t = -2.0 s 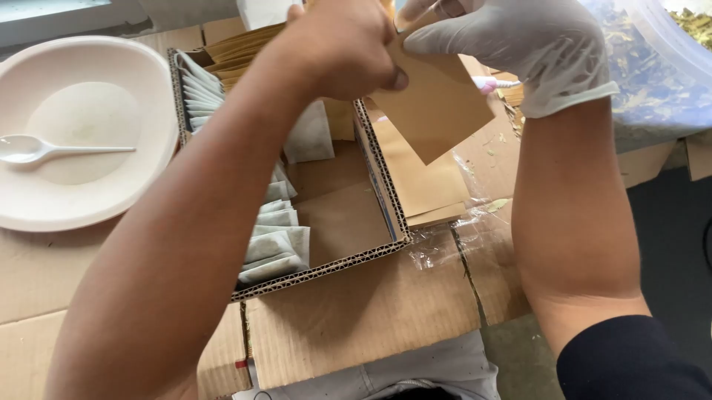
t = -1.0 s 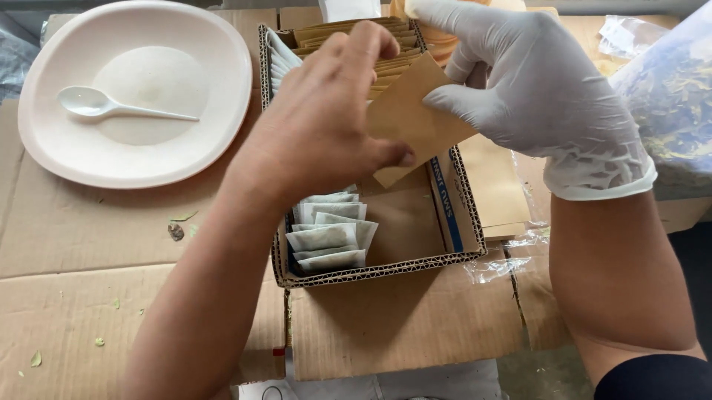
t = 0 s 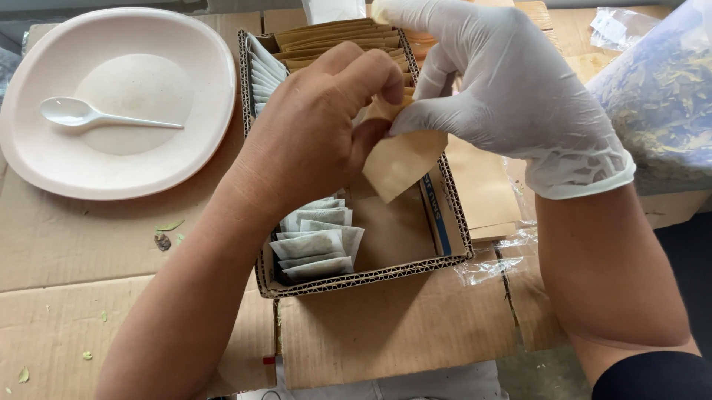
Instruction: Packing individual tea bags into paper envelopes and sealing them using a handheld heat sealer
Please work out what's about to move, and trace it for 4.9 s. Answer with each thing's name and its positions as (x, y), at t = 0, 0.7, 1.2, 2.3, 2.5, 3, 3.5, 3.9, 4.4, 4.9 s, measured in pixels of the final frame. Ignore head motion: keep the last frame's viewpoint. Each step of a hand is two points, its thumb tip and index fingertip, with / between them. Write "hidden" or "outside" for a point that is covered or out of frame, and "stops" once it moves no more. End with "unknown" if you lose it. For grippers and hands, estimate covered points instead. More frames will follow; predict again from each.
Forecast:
brown paper envelope: (403, 147) (389, 147) (386, 162) (392, 109) (394, 111) (388, 104) (389, 104) (389, 101) (396, 97) (398, 98)
left hand: (385, 125)/(389, 101) (375, 118)/(369, 109) (381, 124)/(376, 114) (368, 144)/(374, 72) (361, 155)/(375, 62) (418, 184)/(370, 8) (409, 167)/(367, 22) (410, 160)/(382, 26) (409, 169)/(381, 18) (405, 173)/(391, 28)
right hand: (376, 121)/(371, 10) (411, 108)/(383, 50) (429, 111)/(369, 43) (418, 79)/(419, 85) (418, 82)/(423, 83) (433, 96)/(379, 2) (428, 93)/(351, 31) (408, 102)/(401, 96) (421, 95)/(420, 99) (407, 96)/(468, 111)

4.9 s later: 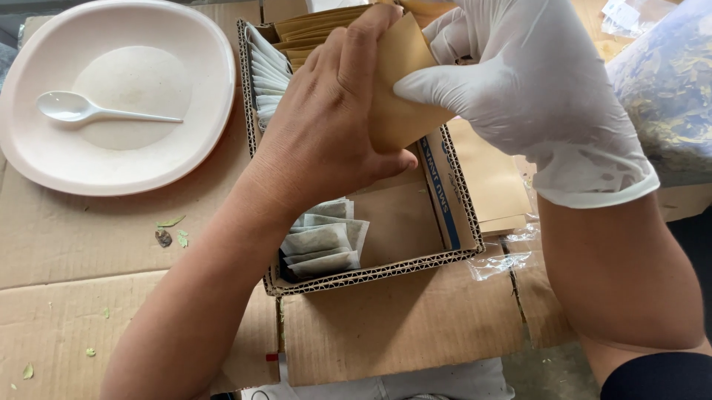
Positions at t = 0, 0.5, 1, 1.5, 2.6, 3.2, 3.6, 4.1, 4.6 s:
brown paper envelope: (400, 89) (399, 79) (403, 74) (411, 81) (401, 102) (394, 88) (395, 86) (409, 78) (409, 82)
left hand: (408, 167)/(392, 15) (411, 157)/(386, 17) (403, 174)/(378, 8) (413, 168)/(396, 32) (416, 160)/(393, 16) (420, 148)/(390, 16) (420, 145)/(399, 27) (413, 156)/(384, 16) (411, 158)/(387, 15)
right hand: (410, 86)/(473, 101) (418, 97)/(499, 85) (427, 62)/(460, 80) (427, 78)/(470, 82) (433, 77)/outside (429, 81)/(415, 61) (430, 90)/(434, 69) (443, 65)/(479, 81) (439, 74)/(508, 77)

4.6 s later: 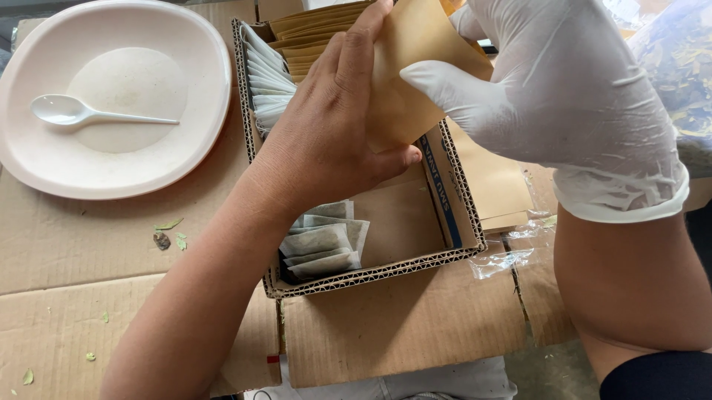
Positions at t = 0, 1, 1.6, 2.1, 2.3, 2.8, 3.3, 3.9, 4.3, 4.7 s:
brown paper envelope: (407, 80) (377, 103) (374, 135) (380, 131) (381, 130) stops
white tea bag with string: hidden hidden (382, 92) (385, 83) (391, 77) (419, 35) (420, 47) (419, 54) (398, 53) (389, 52)
left hand: (410, 157)/(383, 12) (415, 147)/(359, 33) (399, 184)/(375, 68) (409, 181)/(376, 53) (409, 176)/(375, 52) (411, 164)/(370, 37) (413, 162)/(361, 19) (414, 165)/(366, 19) (413, 160)/(343, 3) (420, 162)/outside
right hand: (437, 71)/(508, 73) (415, 70)/(379, 40) (376, 78)/(399, 68) (401, 72)/(401, 73) (415, 62)/(416, 67) outside/(498, 38) (409, 24)/(480, 59) (440, 19)/(463, 20) (403, 34)/(425, 49) (400, 41)/(420, 58)

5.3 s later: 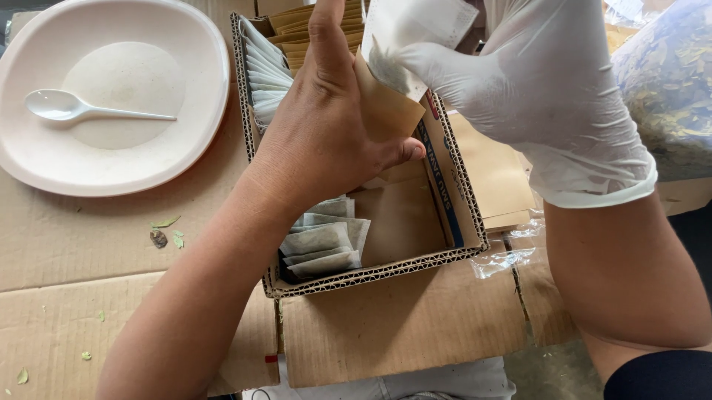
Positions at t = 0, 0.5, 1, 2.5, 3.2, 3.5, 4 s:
white tea bag with string: (414, 42) (416, 46) (409, 55) (435, 54) (423, 76) (420, 71) (421, 82)
left hand: (420, 156)/outside (417, 163)/outside (419, 159)/outside (367, 85)/(372, 87) (365, 91)/(363, 95) (364, 90)/(358, 95) (369, 93)/(368, 96)
right hand: (418, 41)/(445, 40) (424, 67)/(463, 58) (414, 65)/(421, 39) (421, 46)/(510, 55) (435, 97)/(461, 65) (431, 88)/(435, 71) (449, 90)/(390, 47)

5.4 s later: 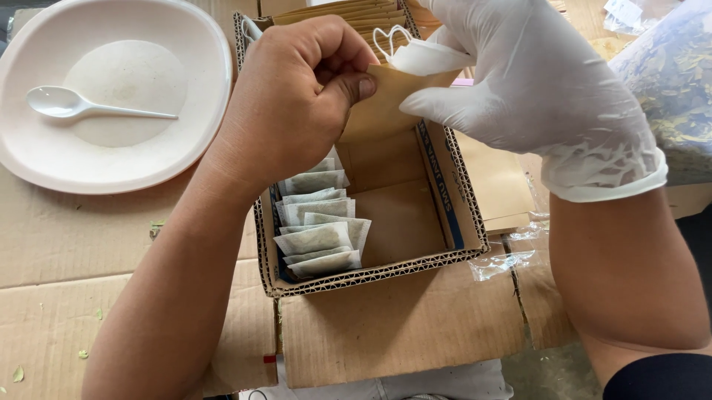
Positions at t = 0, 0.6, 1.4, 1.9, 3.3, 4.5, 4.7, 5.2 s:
brown paper envelope: (385, 107) (387, 120) (393, 96) (398, 101) (389, 106) (385, 101) (385, 111) (385, 109)
white tea bag with string: (423, 61) (416, 80) (398, 40) hidden hidden hidden hidden hidden
left hand: (370, 84)/(369, 82) (375, 91)/(371, 87) (375, 99)/(357, 44) (374, 98)/(357, 76) (363, 104)/(346, 87) (346, 91)/(321, 58) (348, 95)/(327, 64) (345, 92)/(335, 54)
right hand: (425, 97)/(444, 63) (424, 115)/(373, 2) (400, 80)/(416, 71) (408, 80)/(438, 69) (406, 91)/(367, 3) (384, 81)/(398, 62) (383, 89)/(373, 23) (384, 82)/(408, 66)

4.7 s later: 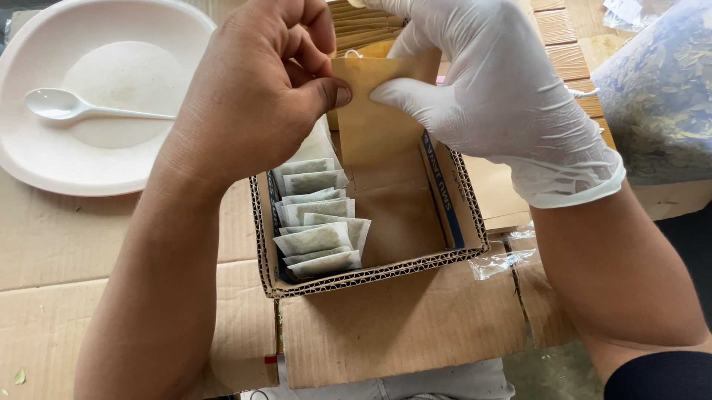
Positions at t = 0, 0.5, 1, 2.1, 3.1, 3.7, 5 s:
brown paper envelope: (383, 111) (383, 109) (381, 109) (379, 97) (379, 114) (370, 100) (373, 101)
left hand: (346, 95)/(324, 64) (343, 92)/(332, 54) (337, 94)/(339, 57) (357, 101)/(360, 68) (358, 116)/(342, 76) (364, 125)/(366, 82) (330, 77)/(331, 41)
right hand: (381, 88)/(370, 23) (381, 81)/(405, 66) (394, 65)/(384, 54) (383, 63)/(381, 65) (388, 76)/(384, 73) (386, 88)/(352, 5) (396, 67)/(362, 5)

